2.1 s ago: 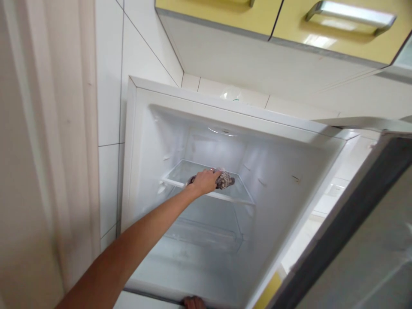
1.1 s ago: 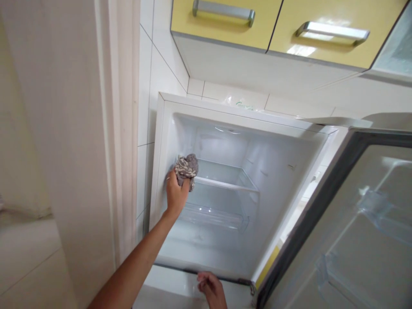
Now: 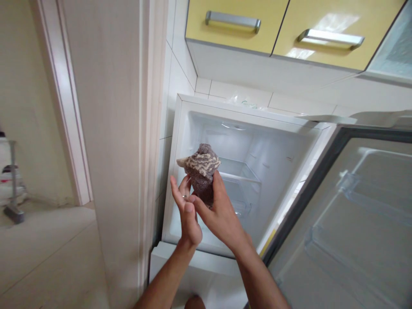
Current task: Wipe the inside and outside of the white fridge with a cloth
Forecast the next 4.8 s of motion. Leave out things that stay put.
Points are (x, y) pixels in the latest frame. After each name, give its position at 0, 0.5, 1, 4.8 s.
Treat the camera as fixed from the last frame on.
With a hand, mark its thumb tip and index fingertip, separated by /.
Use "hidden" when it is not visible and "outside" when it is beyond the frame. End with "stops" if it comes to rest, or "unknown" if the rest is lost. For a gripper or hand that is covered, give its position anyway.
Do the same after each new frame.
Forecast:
grey and white patterned cloth: (202, 171) (217, 170) (252, 174) (240, 150)
left hand: (185, 201)/(173, 175) (200, 230)/(168, 189) (181, 172)/(166, 157) (181, 161)/(172, 163)
right hand: (193, 196)/(205, 167) (204, 180)/(233, 166) (260, 169)/(267, 168) (237, 152)/(241, 151)

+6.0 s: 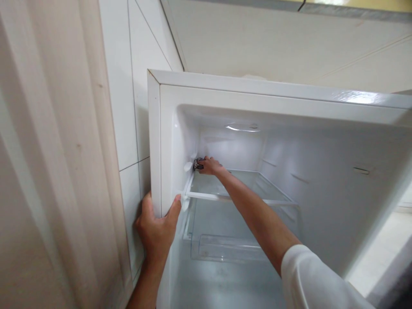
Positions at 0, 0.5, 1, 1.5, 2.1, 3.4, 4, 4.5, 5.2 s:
grey and white patterned cloth: (200, 165) (202, 182) (262, 179) (271, 171) (278, 157) (293, 170) (196, 153) (200, 148) (231, 150)
left hand: (175, 195)/(159, 192) (176, 195)/(159, 190) (177, 195)/(159, 189) (175, 195)/(159, 191) (176, 194)/(158, 190) (177, 196)/(161, 187) (175, 199)/(164, 192) (173, 202)/(158, 199) (171, 202)/(156, 202)
right hand: (199, 172)/(197, 163) (207, 193)/(199, 177) (247, 183)/(247, 177) (254, 173)/(257, 169) (263, 152)/(262, 151) (330, 157)/(319, 145) (206, 141)/(200, 133) (206, 140)/(202, 138) (242, 141)/(238, 139)

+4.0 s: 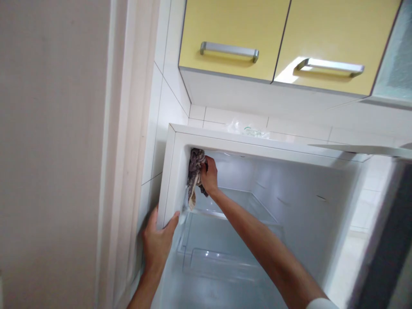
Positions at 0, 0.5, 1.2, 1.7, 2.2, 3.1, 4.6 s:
grey and white patterned cloth: (196, 173) (200, 167) (228, 171) (246, 185) (232, 197) (205, 283) outside
left hand: (176, 211)/(167, 206) (174, 215)/(161, 212) (173, 215)/(160, 214) (175, 214)/(161, 210) (176, 213)/(163, 205) (175, 217)/(162, 210) unknown
right hand: (205, 164)/(201, 158) (205, 161)/(202, 159) (237, 163)/(234, 162) (253, 178)/(251, 177) (225, 197)/(226, 189) (225, 249)/(220, 238) unknown

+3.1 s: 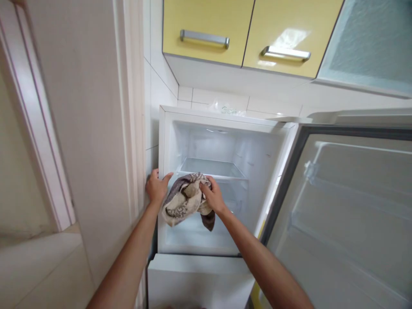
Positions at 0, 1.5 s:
grey and white patterned cloth: (189, 199) (210, 268)
left hand: (170, 173)/(161, 170) (219, 283)/(205, 260)
right hand: (200, 183)/(199, 180) outside/(243, 276)

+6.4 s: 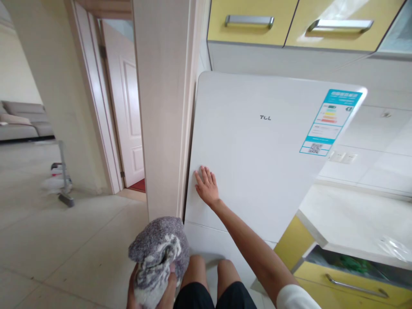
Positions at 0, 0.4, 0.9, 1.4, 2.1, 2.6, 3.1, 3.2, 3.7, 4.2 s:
grey and white patterned cloth: (159, 256) (181, 236) (224, 208) (271, 205) (323, 206) (330, 222) (333, 227) stops
left hand: (167, 261)/(147, 261) (190, 243)/(175, 237) (230, 212)/(217, 204) (261, 205)/(276, 195) (219, 279)/(214, 269) unknown
right hand: (198, 185)/(195, 172) (196, 192)/(195, 173) (243, 242)/(245, 196) (275, 212)/(280, 190) (325, 216)/(326, 203) (313, 218)/(320, 210) outside/(246, 288) outside/(240, 289) stops

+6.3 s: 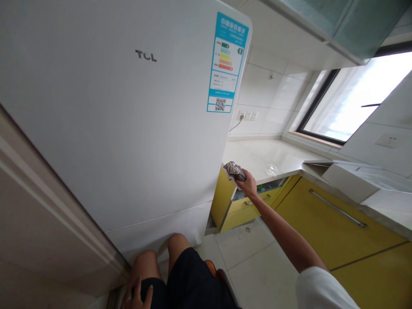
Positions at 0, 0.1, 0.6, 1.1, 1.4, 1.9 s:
grey and white patterned cloth: (235, 173) (235, 183) (182, 219) (103, 259) (34, 302) outside
white upper fridge door: (138, 116) (138, 116) (138, 116) (138, 116) (138, 116) (165, 114)
left hand: (147, 288)/(143, 277) (147, 288)/(140, 281) (153, 276)/(142, 256) unknown
right hand: (235, 178)/(240, 169) (235, 185)/(238, 179) (184, 229)/(185, 215) (120, 280)/(103, 251) outside (81, 219)/(75, 217)

